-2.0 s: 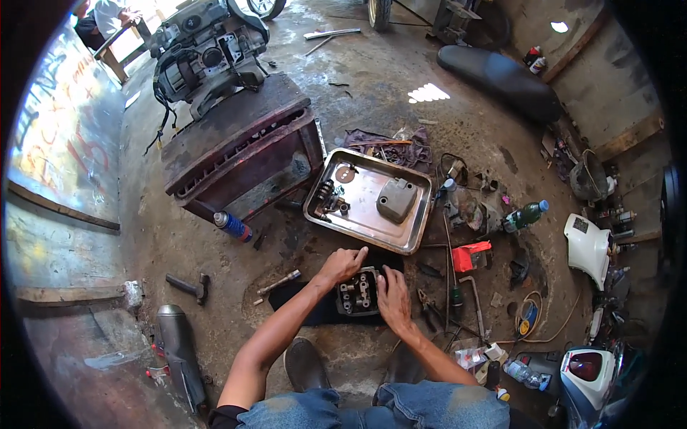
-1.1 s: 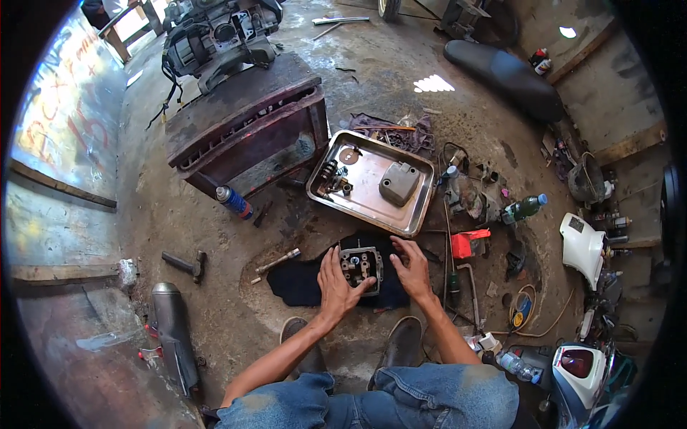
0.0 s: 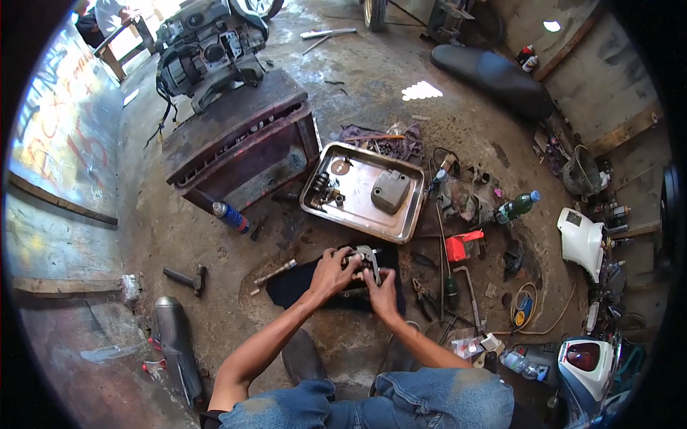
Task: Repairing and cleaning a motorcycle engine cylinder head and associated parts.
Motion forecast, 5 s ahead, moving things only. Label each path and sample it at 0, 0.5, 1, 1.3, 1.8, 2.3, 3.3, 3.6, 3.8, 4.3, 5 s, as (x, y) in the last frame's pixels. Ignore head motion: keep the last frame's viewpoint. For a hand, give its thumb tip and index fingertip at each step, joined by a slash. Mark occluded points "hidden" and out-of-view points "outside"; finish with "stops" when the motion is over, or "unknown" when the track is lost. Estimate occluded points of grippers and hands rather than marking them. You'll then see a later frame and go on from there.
aluminium cylinder head: (360, 265) (360, 278) (353, 275) (348, 273) (355, 267) stops
left hand: (359, 260)/(350, 251) (372, 273)/(369, 262) (348, 275)/(341, 251) (342, 294)/(338, 280) (358, 279)/(352, 257) (368, 254)/(362, 241) (365, 256)/(365, 247) (367, 253)/(365, 248) (367, 255)/(364, 246) (364, 258)/(363, 248) (365, 252)/(362, 246)
right hand: (366, 273)/(379, 273) (389, 280)/(388, 281) (366, 284)/(375, 264) (358, 280)/(361, 258) (361, 279)/(361, 258) (364, 291)/(369, 274) (363, 280)/(365, 273) stops

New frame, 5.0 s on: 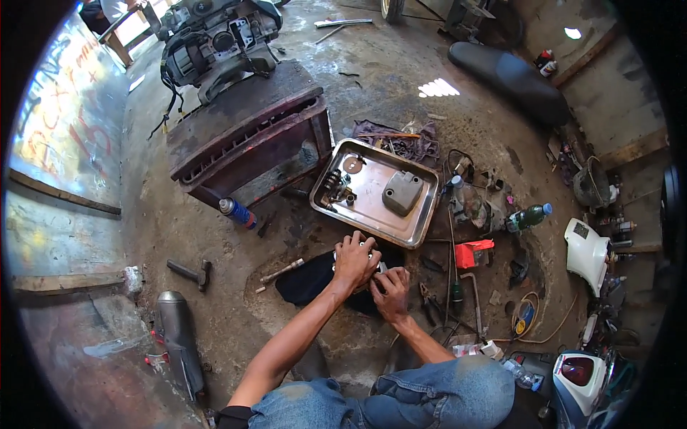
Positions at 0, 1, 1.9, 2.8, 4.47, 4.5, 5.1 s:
coiled valve spring: (351, 198) (351, 198) (351, 198) (354, 200) (368, 303) (367, 303) (369, 309)
left hand: (376, 253)/(373, 246) (375, 250)/(373, 247) (375, 249)/(373, 246) (356, 243)/(355, 238) (360, 284)/(362, 307) (360, 284)/(362, 307) (364, 290)/(367, 313)
right hand: (371, 284)/(376, 278) (371, 283)/(376, 275) (371, 282)/(374, 276) (356, 208)/(354, 199) (373, 310)/(372, 301) (373, 310)/(372, 300) (377, 314)/(374, 303)

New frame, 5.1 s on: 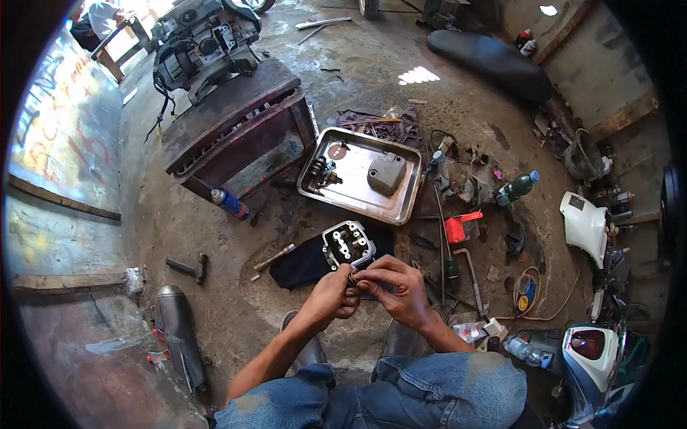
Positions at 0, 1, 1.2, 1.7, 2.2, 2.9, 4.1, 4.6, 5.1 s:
coiled valve spring: (352, 278) (350, 273) (349, 270) (349, 273) (356, 279) (364, 287) (366, 289) (365, 286) (357, 273)
left hand: (350, 264)/(355, 286) (332, 257)/(356, 278) (332, 256)/(355, 278) (335, 261)/(354, 281) (351, 257)/(355, 273) (360, 274)/(367, 290) (368, 289)/(364, 288) (372, 287)/(365, 281) (348, 267)/(358, 263)
right hand: (363, 285)/(359, 273) (357, 287)/(356, 274) (357, 281)/(356, 270) (352, 281)/(352, 268) (365, 275)/(366, 268) (372, 287)/(368, 277) (370, 291)/(370, 289) (378, 285)/(376, 280) (380, 285)/(381, 279)

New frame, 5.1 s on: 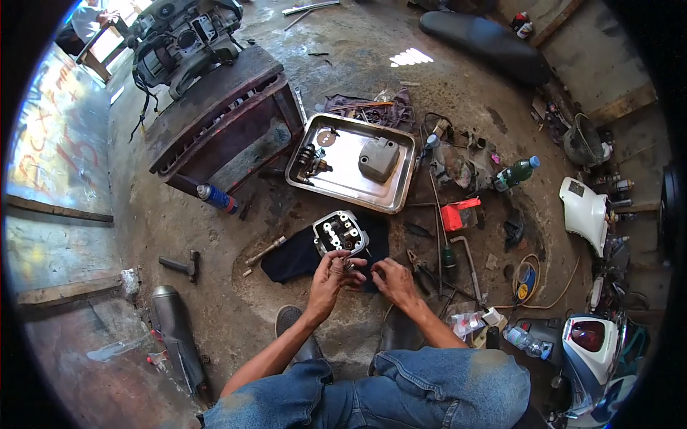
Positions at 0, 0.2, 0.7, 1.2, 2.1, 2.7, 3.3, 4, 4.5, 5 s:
coiled valve spring: (348, 266) (348, 261) (353, 266) (350, 273) (358, 279) (357, 275) (359, 277) (356, 274) (366, 276) (360, 277)
left hand: (338, 260)/(349, 255) (336, 260)/(348, 252) (349, 276)/(349, 258) (342, 258)/(348, 287) (353, 271)/(354, 285) (357, 278)/(351, 281) (366, 285)/(360, 267) (359, 280)/(359, 272) (368, 282)/(366, 272) (363, 280)/(355, 274)
right hand: (374, 275)/(374, 269) (375, 274)/(374, 267) (362, 268)/(358, 265) (356, 274)/(355, 270) (362, 275)/(355, 278) (362, 271)/(355, 278) (371, 270)/(365, 272) (368, 273)/(363, 270) (376, 272)/(372, 269) (380, 274)/(378, 265)

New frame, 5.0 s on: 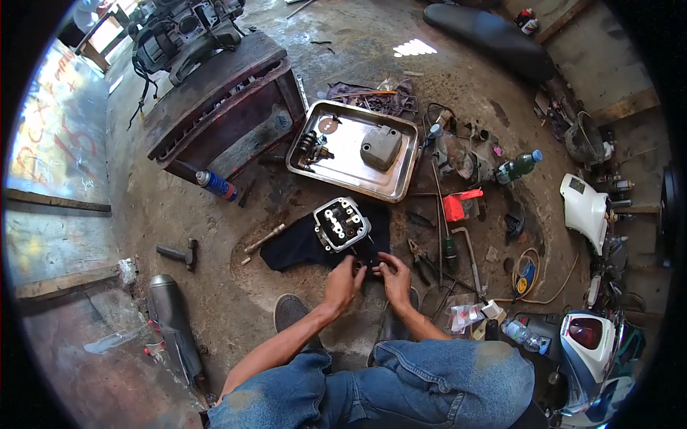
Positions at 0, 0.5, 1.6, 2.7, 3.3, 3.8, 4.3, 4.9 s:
coiled valve spring: (362, 266) (360, 274) (353, 229) hidden hidden hidden hidden hidden
metal rocker arm: (321, 152) (321, 152) hidden (340, 160) (326, 139) hidden hidden (343, 164)
left hand: (364, 269)/(357, 263) (355, 263)/(363, 267) (350, 233)/(344, 211) (363, 243)/(346, 217) stops
right hand: (381, 264)/(379, 255) (365, 274)/(365, 260) (358, 239)/(360, 227) (344, 170)/(342, 155) (330, 146)/(328, 135) (334, 154)/(337, 136) (311, 159)/(315, 133) (376, 114)/(377, 113)

